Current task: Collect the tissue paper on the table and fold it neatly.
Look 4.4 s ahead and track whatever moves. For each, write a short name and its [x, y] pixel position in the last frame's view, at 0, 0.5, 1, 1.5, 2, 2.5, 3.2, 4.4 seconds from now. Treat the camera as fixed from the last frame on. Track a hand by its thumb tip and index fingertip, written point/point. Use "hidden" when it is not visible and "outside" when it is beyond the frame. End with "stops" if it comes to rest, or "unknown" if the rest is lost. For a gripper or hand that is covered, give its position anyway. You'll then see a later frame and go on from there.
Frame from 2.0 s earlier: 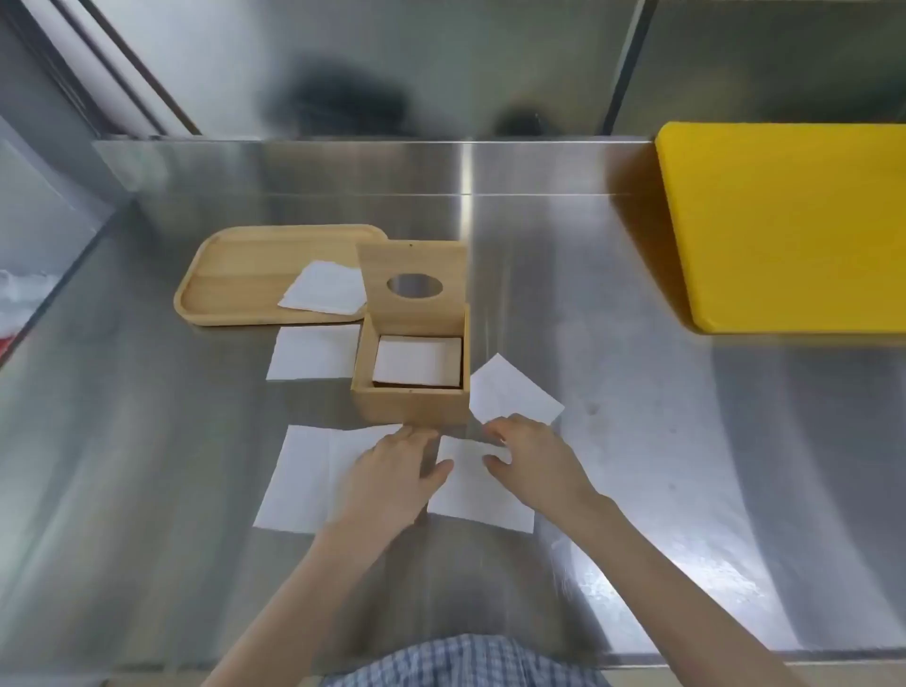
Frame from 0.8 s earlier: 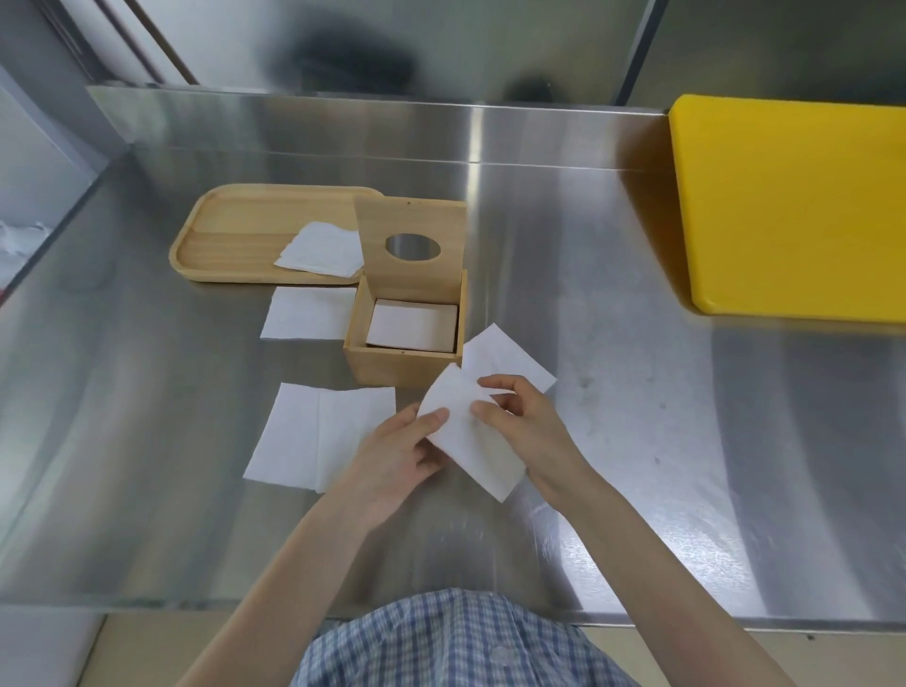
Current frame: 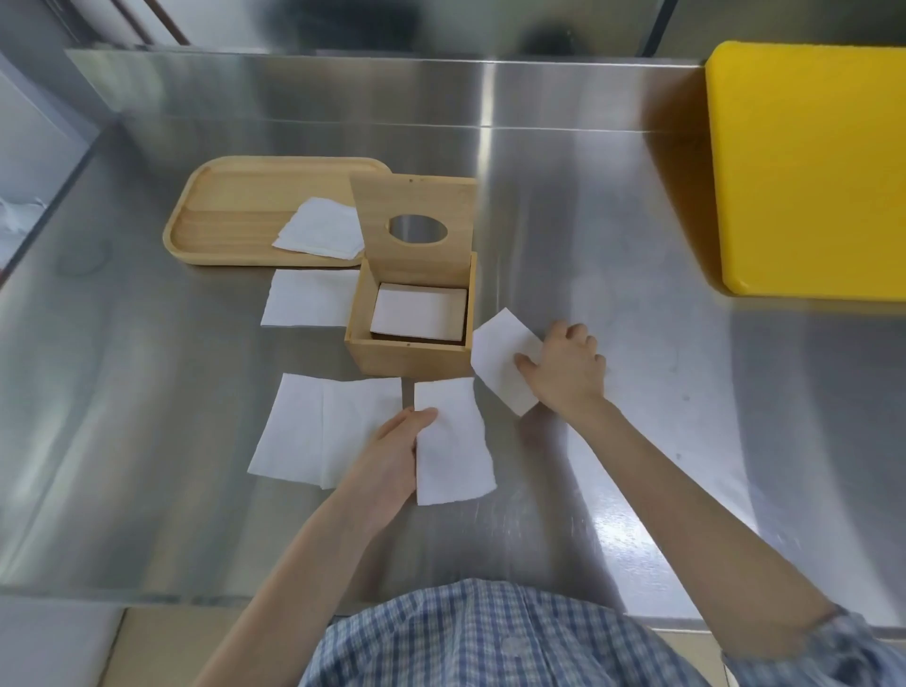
white tissue paper: [453, 441] [451, 442] [440, 441] [386, 439] [324, 435] [272, 433] [245, 434] [224, 429]
white tissue paper: [507, 360] [505, 372] [522, 383] [379, 436] hidden hidden hidden hidden
left hand: [436, 406]/[445, 406] [426, 410]/[435, 403] [421, 416]/[430, 412] [357, 406]/[395, 399] [280, 396]/[331, 396] [254, 418]/[281, 408] [230, 421]/[252, 414] [212, 416]/[233, 410]
right hand: [523, 350]/[553, 331] [532, 365]/[532, 356] [535, 368]/[539, 388] [407, 418]/[390, 419] [357, 415]/[352, 414] [370, 416]/[417, 388] [361, 388]/[371, 388] [294, 381]/[302, 373]

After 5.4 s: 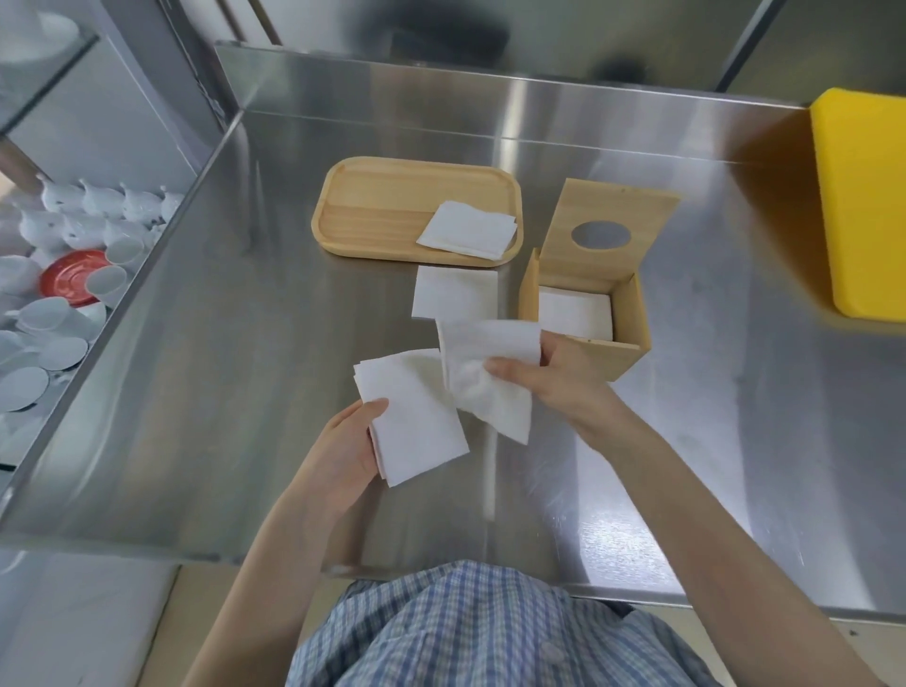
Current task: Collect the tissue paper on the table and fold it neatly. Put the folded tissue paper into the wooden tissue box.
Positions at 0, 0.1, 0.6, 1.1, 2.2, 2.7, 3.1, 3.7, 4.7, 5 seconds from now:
white tissue paper: [412, 416] [414, 418] [452, 415] [447, 414] [390, 371] [420, 380] [436, 390] [447, 395] [464, 345] [523, 359]
white tissue paper: [456, 292] [456, 292] [456, 292] [456, 292] [448, 296] [451, 288] [427, 371] hidden hidden hidden
left hand: [391, 401]/[416, 396] [400, 398]/[427, 390] [419, 383]/[452, 381] [423, 401]/[448, 391] [375, 367]/[395, 358] [401, 372]/[425, 366] [418, 368]/[452, 356] [425, 374]/[453, 375] [432, 331]/[452, 320] [472, 340]/[485, 341]
right hand: [484, 361]/[482, 341] [485, 355]/[478, 340] [453, 387]/[452, 377] [442, 388]/[445, 379] [471, 305]/[460, 304] [465, 290]/[454, 281] [455, 362]/[440, 358] [470, 389]/[470, 389] [504, 366]/[495, 357] [562, 351]/[560, 360]

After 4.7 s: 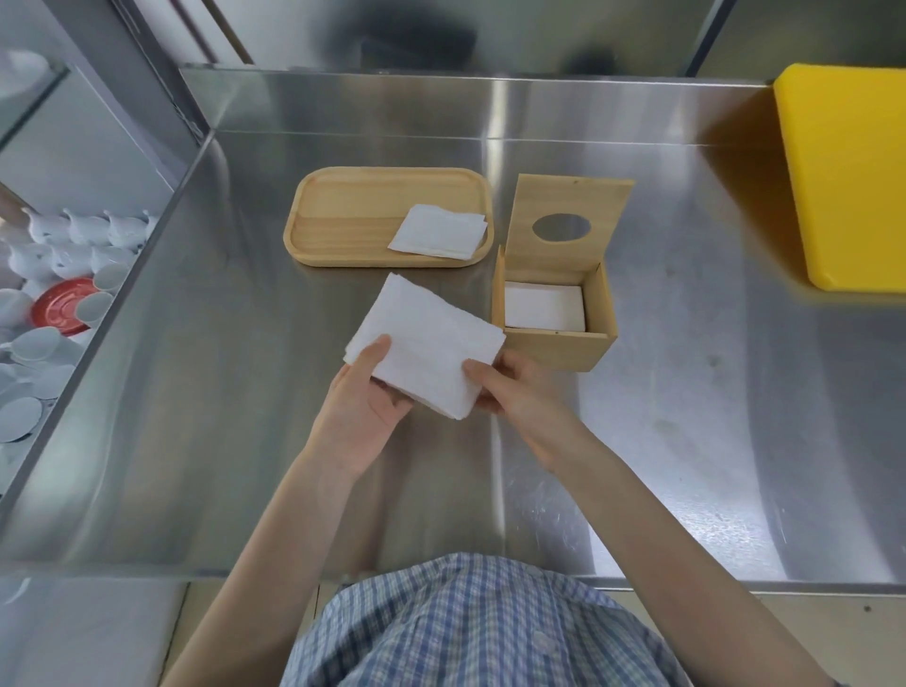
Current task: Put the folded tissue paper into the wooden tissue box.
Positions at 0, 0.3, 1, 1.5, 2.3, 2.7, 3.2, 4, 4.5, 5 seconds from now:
white tissue paper: [425, 346] [480, 356] [550, 292] [554, 298] [556, 302] [545, 306] [544, 306] [550, 293] stops
left hand: [393, 334]/[414, 322] [435, 339]/[448, 340] [502, 272]/[502, 279] [506, 278]/[510, 271] [527, 270]/[522, 251] [527, 314]/[510, 294] [535, 305]/[523, 295] [414, 236]/[418, 231] [402, 220]/[394, 218] [410, 228]/[386, 246]
right hand: [470, 363]/[462, 355] [525, 345]/[523, 353] [598, 277]/[595, 284] [597, 283]/[593, 288] [587, 264]/[582, 262] [578, 305]/[568, 301] [573, 299]/[564, 301] [464, 247]/[460, 235] [447, 241]/[455, 255] [456, 245]/[470, 227]

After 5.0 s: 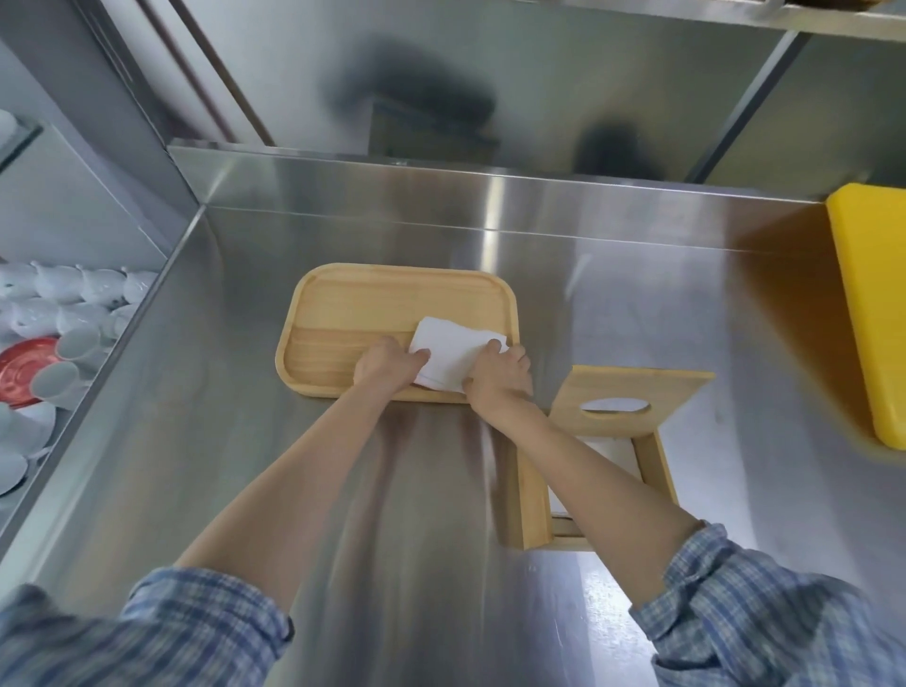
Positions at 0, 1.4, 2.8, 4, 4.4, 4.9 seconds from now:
small stack of white tissues: [453, 353] [439, 376] [627, 498] [607, 486] [604, 491] [632, 515]
left hand: [425, 350]/[395, 362] [425, 396]/[426, 361] [564, 480]/[564, 501] [590, 489]/[571, 457] [583, 486]/[561, 461] [569, 410]/[545, 346]
right hand: [479, 376]/[494, 350] [473, 372]/[466, 365] [664, 468]/[665, 435] [633, 480]/[614, 465] [628, 485]/[612, 475] [704, 416]/[701, 369]

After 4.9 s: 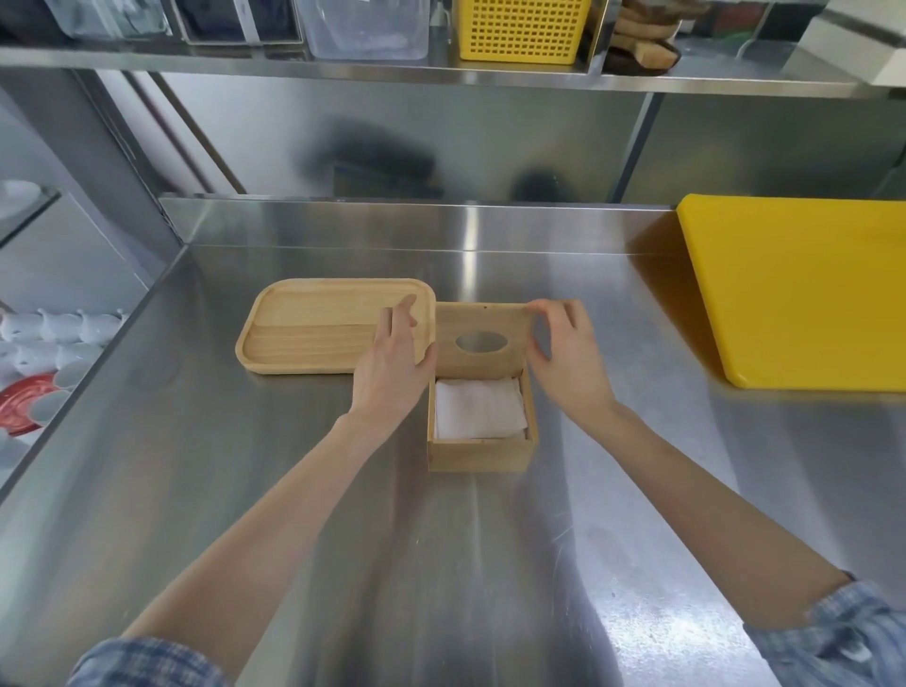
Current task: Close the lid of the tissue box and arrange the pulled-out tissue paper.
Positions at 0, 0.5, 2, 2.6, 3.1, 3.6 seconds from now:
small stack of white tissues: [480, 409] [480, 409] [480, 409] hidden hidden [470, 391]
wooden tissue box lid with oval hole: [483, 340] [481, 342] [479, 399] stops
left hand: [433, 339]/[415, 296] [438, 328]/[433, 308] [429, 418]/[432, 409] [441, 409]/[429, 396] stops
right hand: [531, 337]/[529, 306] [534, 320]/[524, 309] [522, 426]/[511, 419] [467, 399]/[461, 401] [460, 395]/[459, 402] [489, 377]/[485, 380]

